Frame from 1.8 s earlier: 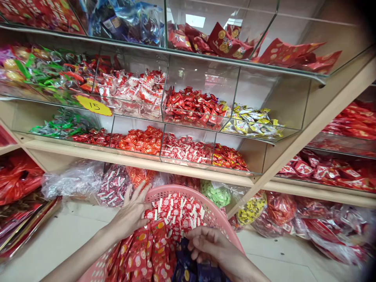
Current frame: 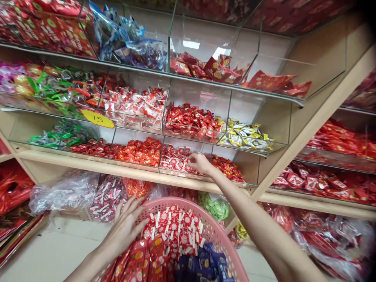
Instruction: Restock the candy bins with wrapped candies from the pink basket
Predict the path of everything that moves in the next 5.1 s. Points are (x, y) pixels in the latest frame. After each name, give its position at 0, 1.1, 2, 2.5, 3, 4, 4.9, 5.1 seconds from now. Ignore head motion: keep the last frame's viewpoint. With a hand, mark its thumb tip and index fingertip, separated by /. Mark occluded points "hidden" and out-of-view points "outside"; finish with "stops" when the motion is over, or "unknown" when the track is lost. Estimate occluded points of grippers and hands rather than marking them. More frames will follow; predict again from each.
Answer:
small bunch of red and white wrapped candies: hidden hidden (181, 187) (176, 215) (176, 215) (173, 211) (171, 219) (171, 219)
left hand: (145, 219)/(148, 209) (138, 223)/(142, 213) (168, 203)/(171, 202) (182, 226)/(180, 223) (175, 221)/(175, 221) (163, 207)/(165, 204) (172, 216)/(170, 216) (173, 217)/(170, 217)
right hand: (188, 165)/(188, 161) (189, 171)/(186, 168) (180, 176)/(179, 172) (177, 212)/(177, 207) (180, 212)/(179, 207) (185, 208)/(184, 204) (172, 228)/(171, 212) (174, 228)/(171, 217)

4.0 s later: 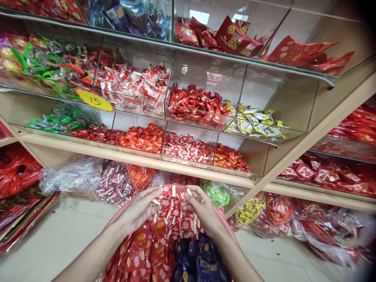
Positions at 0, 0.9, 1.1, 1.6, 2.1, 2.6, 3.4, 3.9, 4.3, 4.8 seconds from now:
small bunch of red and white wrapped candies: (174, 197) (172, 204) (172, 204) (172, 204) (174, 202) hidden hidden hidden hidden hidden
left hand: (164, 193)/(166, 190) (173, 202)/(172, 201) (174, 203)/(171, 202) (172, 200)/(174, 200) (160, 195)/(163, 190) (162, 200)/(167, 198) (162, 201)/(167, 201) (161, 199)/(166, 200) (161, 199)/(166, 199) (166, 205)/(168, 205)
right hand: (186, 195)/(185, 190) (173, 213)/(173, 198) (175, 212)/(173, 203) (178, 209)/(174, 197) (187, 199)/(184, 190) (196, 193)/(196, 187) (175, 225)/(175, 219) (168, 227)/(167, 224) (168, 219)/(171, 221) (175, 210)/(177, 223)

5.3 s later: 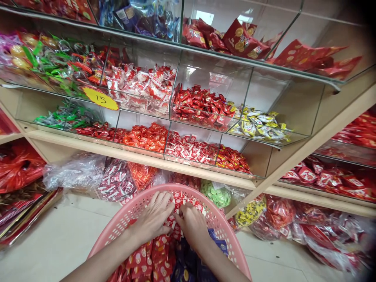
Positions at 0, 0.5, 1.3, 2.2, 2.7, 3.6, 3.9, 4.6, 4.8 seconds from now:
small bunch of red and white wrapped candies: hidden hidden hidden hidden hidden hidden (197, 150) (187, 160) (179, 188)
left hand: (166, 226)/(173, 210) (165, 226)/(174, 209) (177, 218)/(173, 204) (177, 217)/(176, 206) (175, 216)/(176, 207) (171, 214)/(176, 207) (171, 213)/(176, 207) (175, 196)/(177, 190) (175, 194)/(178, 184)
right hand: (178, 213)/(179, 216) (179, 212)/(180, 215) (201, 157)/(200, 157) (199, 156)/(199, 155) (199, 159)/(198, 152) (192, 158)/(196, 154) (193, 154)/(197, 152) (190, 158)/(191, 160) (184, 185)/(184, 185)

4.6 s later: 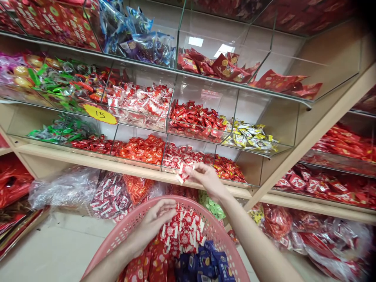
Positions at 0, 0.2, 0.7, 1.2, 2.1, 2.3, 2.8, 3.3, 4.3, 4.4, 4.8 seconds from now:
small bunch of red and white wrapped candies: (185, 172) (178, 202) (179, 214) (178, 217) (177, 218) (177, 217) (172, 219) (174, 229) hidden hidden hidden
left hand: (174, 210)/(176, 204) (173, 208)/(176, 197) (179, 219)/(184, 214) (178, 219)/(183, 216) (171, 216)/(175, 209) (173, 220)/(172, 204) (178, 222)/(177, 210) (184, 236)/(182, 221) (152, 212)/(154, 209) (153, 214)/(154, 210) (152, 215)/(154, 213)
right hand: (188, 170)/(189, 172) (183, 198)/(182, 198) (182, 217)/(179, 209) (178, 221)/(176, 209) (183, 223)/(180, 214) (183, 221)/(180, 212) (176, 234)/(171, 223) (180, 248)/(179, 243) (178, 233)/(176, 225) (178, 231)/(176, 224) (181, 214)/(184, 210)

